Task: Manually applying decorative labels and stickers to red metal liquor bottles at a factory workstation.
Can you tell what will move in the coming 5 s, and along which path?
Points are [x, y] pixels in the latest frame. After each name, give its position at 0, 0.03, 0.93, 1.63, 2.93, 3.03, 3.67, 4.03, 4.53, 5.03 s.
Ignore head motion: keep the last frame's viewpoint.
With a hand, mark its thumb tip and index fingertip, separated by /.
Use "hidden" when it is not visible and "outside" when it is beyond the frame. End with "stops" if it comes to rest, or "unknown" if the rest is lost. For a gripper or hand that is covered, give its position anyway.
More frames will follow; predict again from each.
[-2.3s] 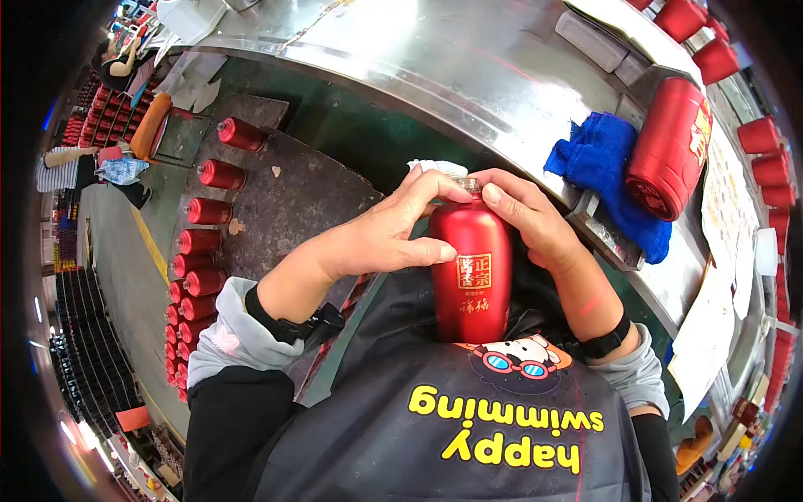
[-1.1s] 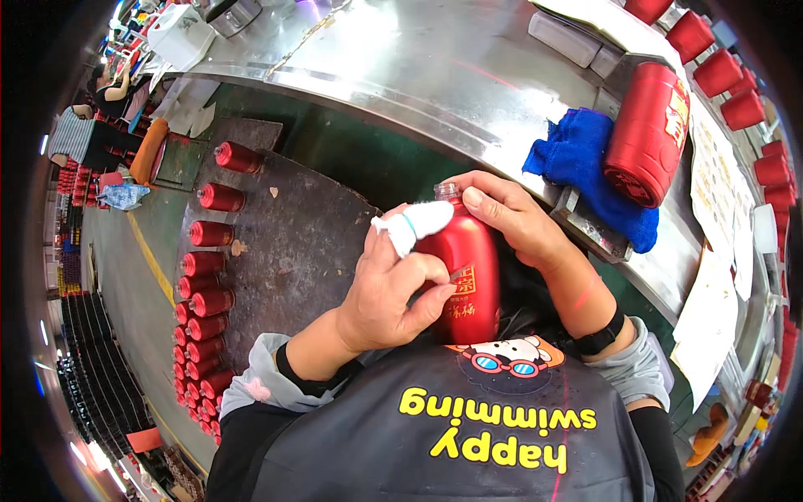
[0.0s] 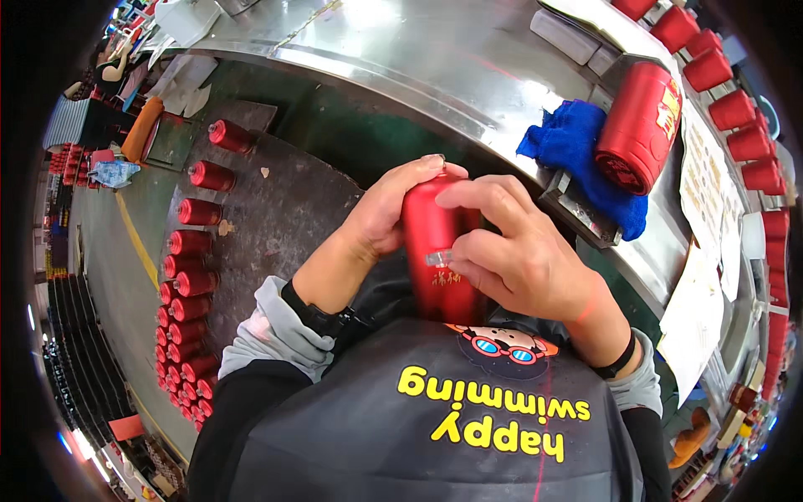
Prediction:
red liquor bottle with small gold square label: [438, 245] [437, 245] [421, 8] outside outside stops
small clear transfer film: [438, 259] [438, 262] [759, 165] hidden hidden hidden hidden hidden hidden hidden
left hand: [434, 161]/[458, 172] [433, 160]/[457, 172] outside outside outside outside [471, 39]/[472, 19] [516, 68]/[516, 50] [535, 92]/[525, 75] [594, 111]/[590, 102]
right hand: [465, 263]/[470, 251] [464, 267]/[469, 256] [771, 176]/[767, 181] [715, 232]/[716, 233] [717, 208]/[711, 194] [728, 214]/[720, 199] [728, 215]/[725, 212] [723, 242]/[719, 233] [731, 262]/[731, 268] [761, 229]/[760, 236]

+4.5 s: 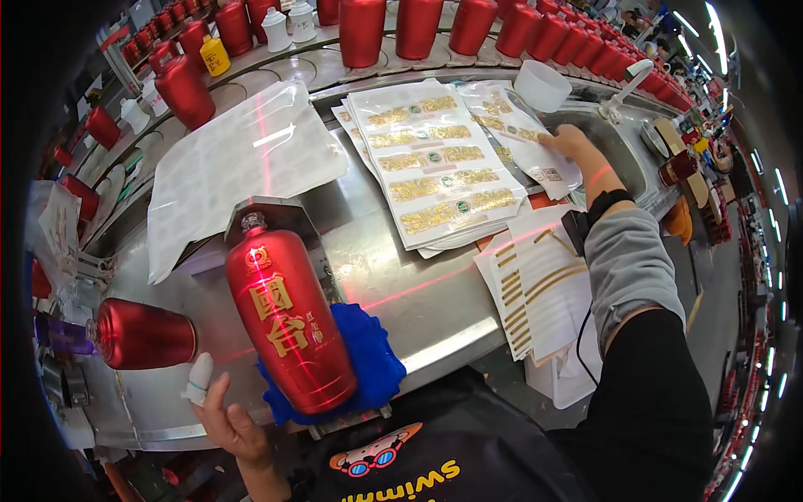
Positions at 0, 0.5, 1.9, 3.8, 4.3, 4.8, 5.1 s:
wide gold dragon label: hidden [531, 117] [318, 353] [321, 350] [321, 346] [315, 354] [316, 354]
left hand: [233, 406]/[219, 376] [258, 392]/[255, 355] [272, 369]/[277, 370] [276, 364]/[277, 365] [275, 366]/[274, 365] [311, 381]/[250, 318] [311, 381]/[251, 318]
right hand: [547, 137]/[552, 138] [540, 92]/[547, 96] [385, 330]/[393, 333] [371, 326]/[376, 327] [368, 325]/[375, 325] [375, 385]/[338, 380] [375, 379]/[342, 364]

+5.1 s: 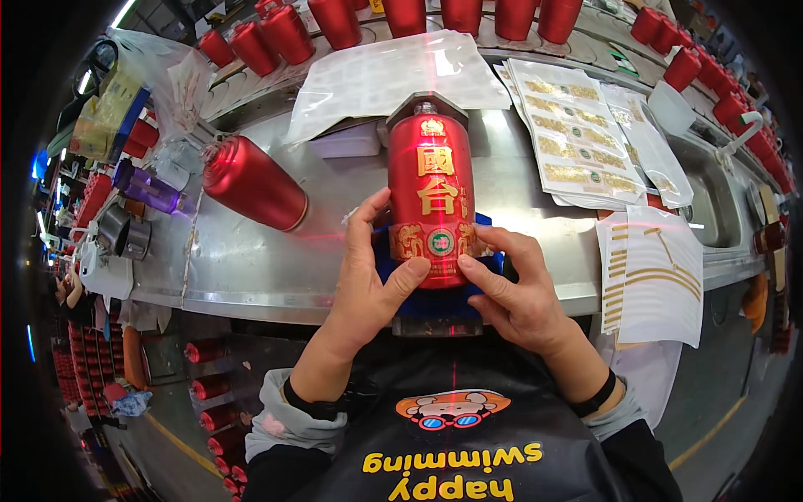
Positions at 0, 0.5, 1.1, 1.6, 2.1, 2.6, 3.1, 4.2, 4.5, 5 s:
wide gold dragon label: [440, 242] [435, 243] [439, 242] [442, 240] [447, 239] [458, 231] [437, 241] stops
dark green scraper card: hidden hidden hidden hidden [505, 255] [505, 253] hidden [516, 238] [519, 239] [528, 239]
left hand: [430, 261]/[387, 193] [454, 292]/[393, 195] [428, 268]/[385, 197] [430, 282]/[390, 200] [391, 230]/[387, 195] [456, 298]/[433, 237] [445, 286]/[397, 211] [428, 240]/[385, 190] [428, 230]/[390, 187] [440, 276]/[378, 200]
right hand: [478, 296]/[465, 256] [487, 248]/[483, 233] [500, 235]/[502, 214] [473, 293]/[462, 252] [480, 285]/[464, 248] [485, 283]/[468, 246] [471, 285]/[455, 252] [480, 234]/[487, 237] [482, 234]/[490, 236] [495, 234]/[495, 223]

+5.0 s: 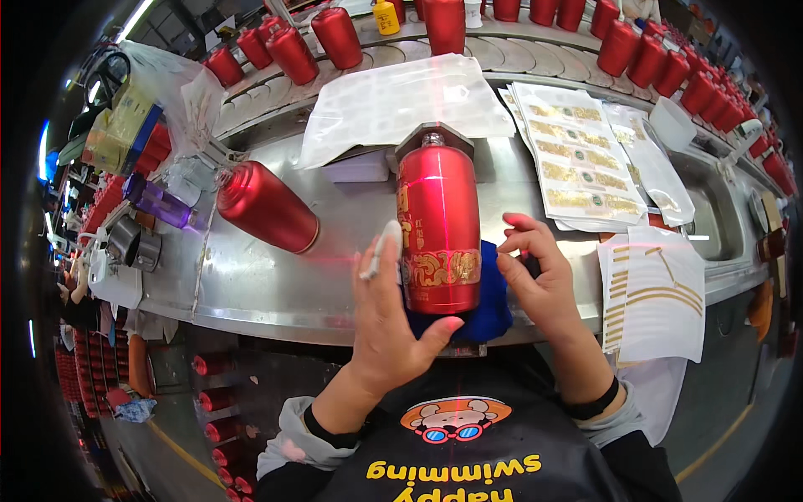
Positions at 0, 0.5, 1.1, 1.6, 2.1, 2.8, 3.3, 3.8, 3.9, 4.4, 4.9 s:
dark green scraper card: [531, 265] [525, 263] [512, 282] [500, 289] [499, 289] [475, 245] [472, 219] [479, 223] [455, 246] [464, 255] [474, 265]
left hand: [446, 302]/[387, 230] [434, 309]/[417, 257] [455, 313]/[421, 244] [456, 313]/[435, 251] [462, 314]/[458, 261] [435, 303]/[389, 240] [444, 304]/[386, 231] [454, 303]/[378, 223] [456, 307]/[381, 226] [456, 301]/[396, 228] [462, 305]/[398, 229]
right hand: [499, 261]/[500, 250] [511, 266]/[511, 222] [516, 258]/[515, 250] [494, 265]/[494, 259] [496, 266]/[494, 260] [458, 278]/[457, 253] [464, 237]/[467, 219] [467, 225]/[478, 211] [456, 246]/[462, 230] [454, 331]/[435, 316] [454, 309]/[436, 288]

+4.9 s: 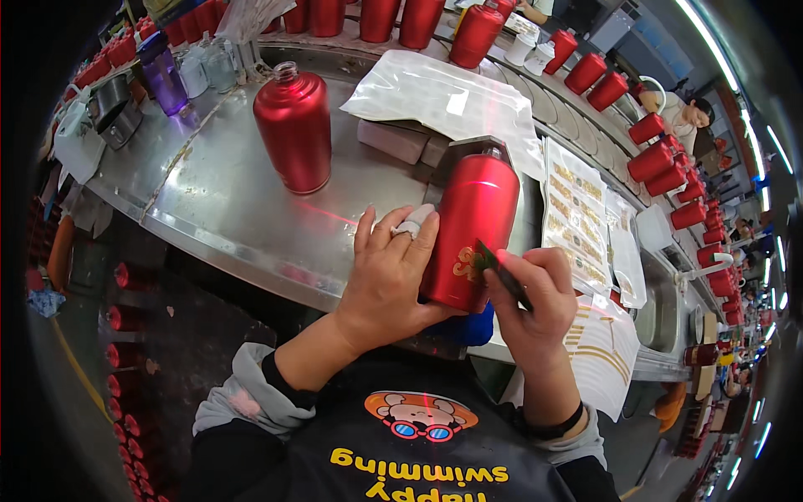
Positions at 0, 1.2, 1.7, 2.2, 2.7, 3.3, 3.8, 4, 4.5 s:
wide gold dragon label: [468, 264] [460, 262] [463, 266] [459, 265] [444, 251] [465, 259] stops
dark green scraper card: [503, 275] [498, 285] [508, 296] [486, 301] hidden hidden hidden hidden hidden
thin gold strip sticker: hidden hidden hidden hidden [605, 316] [557, 318] [466, 317] [460, 309] [459, 301]
left hand: [455, 307]/[431, 215] [444, 287]/[434, 213] [443, 308]/[426, 227] [418, 317]/[424, 266] [436, 294]/[409, 210] [436, 293]/[440, 226] [460, 324]/[455, 306] [448, 310]/[439, 303] [437, 283]/[424, 264]
right hand: [462, 308]/[467, 283] [482, 298]/[489, 280] [523, 280]/[523, 275] [492, 285]/[494, 279] [618, 326]/[619, 313] [613, 326]/[617, 325] [475, 328]/[492, 324] [472, 316]/[488, 313] [475, 313]/[488, 307]

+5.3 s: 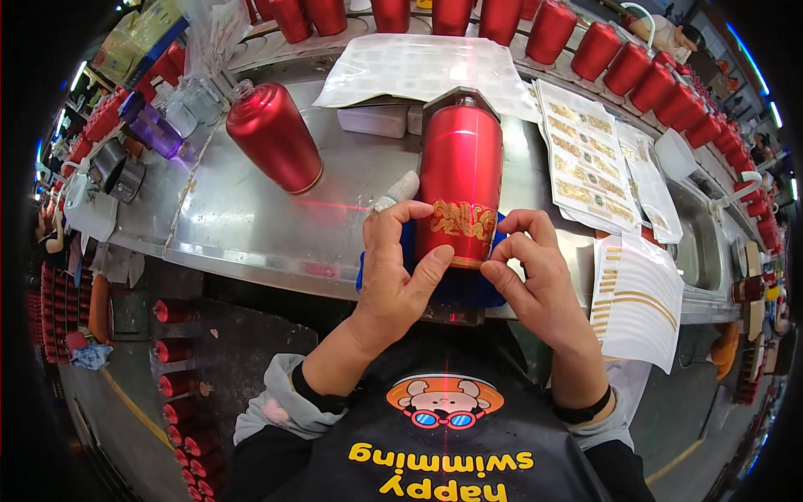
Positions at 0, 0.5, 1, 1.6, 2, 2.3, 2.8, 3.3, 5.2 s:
wide gold dragon label: [462, 220] [461, 220] [461, 220] [456, 219] [453, 220] [453, 221] [453, 222] [454, 222] [442, 217]
thin gold strip sticker: [467, 262] [470, 263] [472, 263] [482, 265] [492, 266] [488, 265] [490, 266] [490, 265] [481, 265]
left hand: [441, 249]/[425, 211] [448, 253]/[425, 208] [440, 282]/[439, 273] [440, 288]/[449, 292] [441, 285]/[454, 288] [430, 283]/[442, 288] [433, 278]/[443, 287] [432, 282]/[448, 284] [426, 278]/[435, 286]
right hand: [483, 270]/[496, 264] [484, 269]/[498, 264] [487, 263]/[498, 260] [497, 278]/[509, 274] [509, 274]/[518, 278] [514, 274]/[523, 280] [518, 269]/[527, 280] [517, 258]/[513, 273] [508, 274]/[524, 281]

